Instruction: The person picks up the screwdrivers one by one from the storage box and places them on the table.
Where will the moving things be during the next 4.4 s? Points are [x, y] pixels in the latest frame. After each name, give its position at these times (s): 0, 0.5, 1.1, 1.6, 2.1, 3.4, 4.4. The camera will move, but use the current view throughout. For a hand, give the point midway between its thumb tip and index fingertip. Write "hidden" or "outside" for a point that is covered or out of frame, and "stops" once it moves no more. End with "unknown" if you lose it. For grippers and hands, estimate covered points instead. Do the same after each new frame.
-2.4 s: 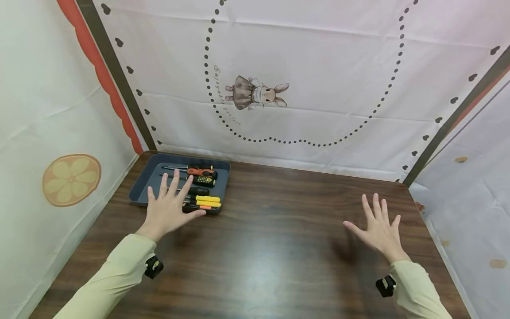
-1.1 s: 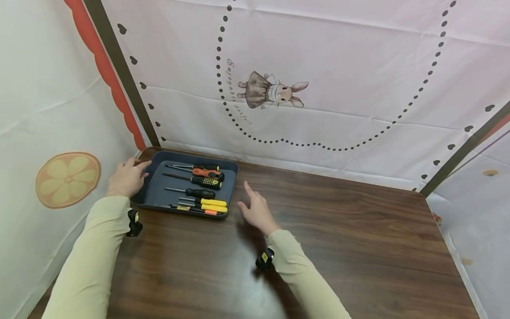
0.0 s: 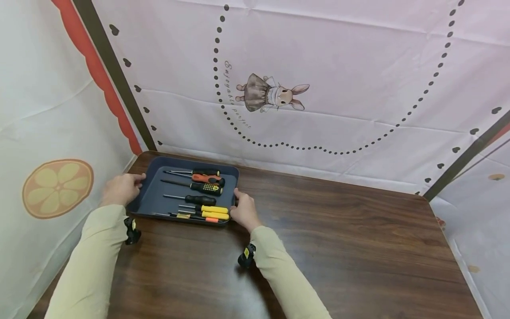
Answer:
dark blue-gray tray: [185, 191] [215, 196] [268, 203] [284, 205] stops
black screwdriver with yellow patches: [198, 171] [224, 177] [272, 184] [288, 185] stops
orange-handled screwdriver: [196, 177] [224, 182] [272, 189] [287, 190] stops
black screwdriver with yellow dotted grip: [194, 185] [223, 191] [272, 198] [288, 199] stops
all-black screwdriver: [190, 198] [221, 204] [271, 211] [287, 212] stops
left hand: [134, 181] [164, 187] [216, 194] [233, 194] stops
right hand: [225, 196] [255, 201] [305, 211] [321, 211] [319, 211] [293, 185] [292, 182]

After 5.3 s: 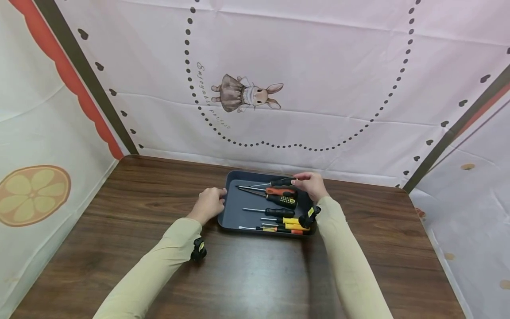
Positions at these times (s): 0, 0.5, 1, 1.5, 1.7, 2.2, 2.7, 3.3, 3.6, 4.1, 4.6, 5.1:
black screwdriver with yellow patches: [275, 183] [284, 179] [304, 176] [334, 178] [344, 180] [350, 191] [344, 200] stops
right hand: [282, 179] [292, 176] [310, 174] [339, 177] [350, 179] [355, 191] [350, 199] [347, 196] [346, 196] [346, 196] [353, 187] [313, 170]

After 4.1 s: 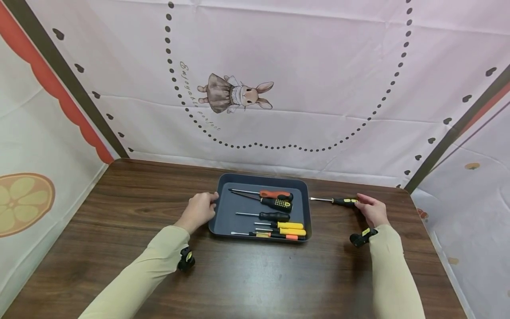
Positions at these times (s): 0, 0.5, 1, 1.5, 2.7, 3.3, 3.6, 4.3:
orange-handled screwdriver: [265, 193] [265, 193] [265, 193] [265, 193] [264, 192] [267, 185] [282, 183] [333, 197]
right hand: [344, 198] [351, 188] [308, 172] [272, 185] [270, 191] [276, 183] [291, 181] [343, 193]

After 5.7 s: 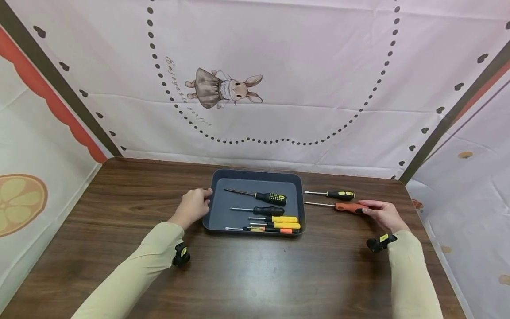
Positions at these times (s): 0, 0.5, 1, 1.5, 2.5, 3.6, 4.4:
right hand: [348, 205] [345, 203] [347, 201] [350, 183] [276, 180] [265, 198] [265, 198]

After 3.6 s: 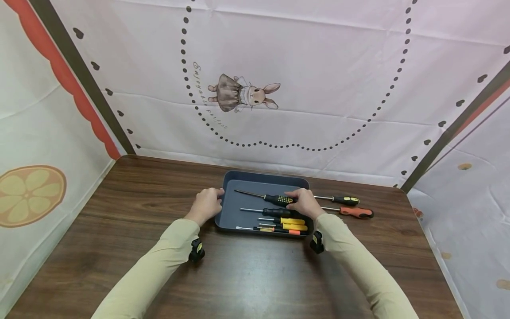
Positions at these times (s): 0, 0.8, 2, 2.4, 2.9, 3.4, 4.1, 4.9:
black screwdriver with yellow dotted grip: [268, 198] [269, 197] [322, 192] [346, 200] [353, 212] [350, 218] stops
right hand: [274, 199] [275, 199] [332, 194] [356, 202] [360, 213] [357, 218] stops

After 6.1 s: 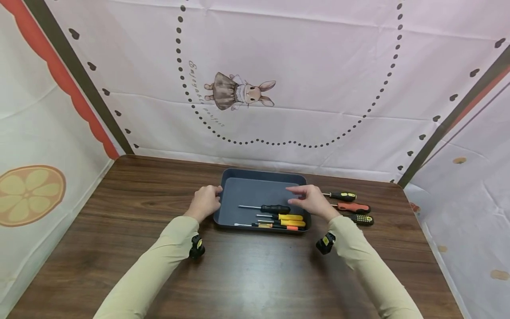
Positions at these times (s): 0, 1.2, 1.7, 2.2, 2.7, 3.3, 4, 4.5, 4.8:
all-black screwdriver: [265, 208] [266, 209] [277, 201] [312, 202] [343, 216] [341, 227] [337, 230] stops
right hand: [277, 195] [266, 207] [278, 202] [314, 202] [345, 214] [341, 226] [336, 228] [338, 226] [342, 219]

